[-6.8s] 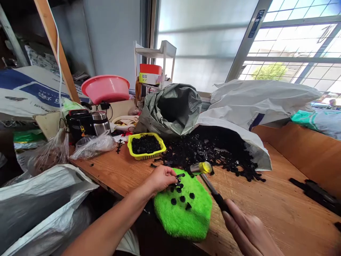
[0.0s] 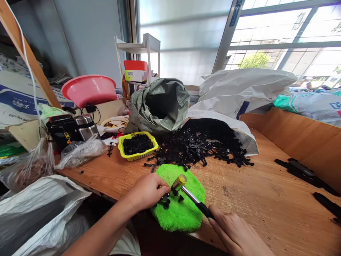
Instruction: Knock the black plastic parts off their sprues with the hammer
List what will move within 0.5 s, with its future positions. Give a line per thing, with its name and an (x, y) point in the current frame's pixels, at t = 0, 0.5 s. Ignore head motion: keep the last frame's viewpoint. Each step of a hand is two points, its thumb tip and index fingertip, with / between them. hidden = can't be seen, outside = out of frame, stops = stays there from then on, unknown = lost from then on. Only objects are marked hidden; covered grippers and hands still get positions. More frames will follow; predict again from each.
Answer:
small hammer with yellow tip and black grip: (199, 204) (235, 198)
black plastic sprue with parts: (168, 196) (178, 172)
left hand: (168, 190)/(161, 202) (177, 174)/(171, 170)
right hand: (214, 223)/(207, 219) (238, 211)/(230, 219)

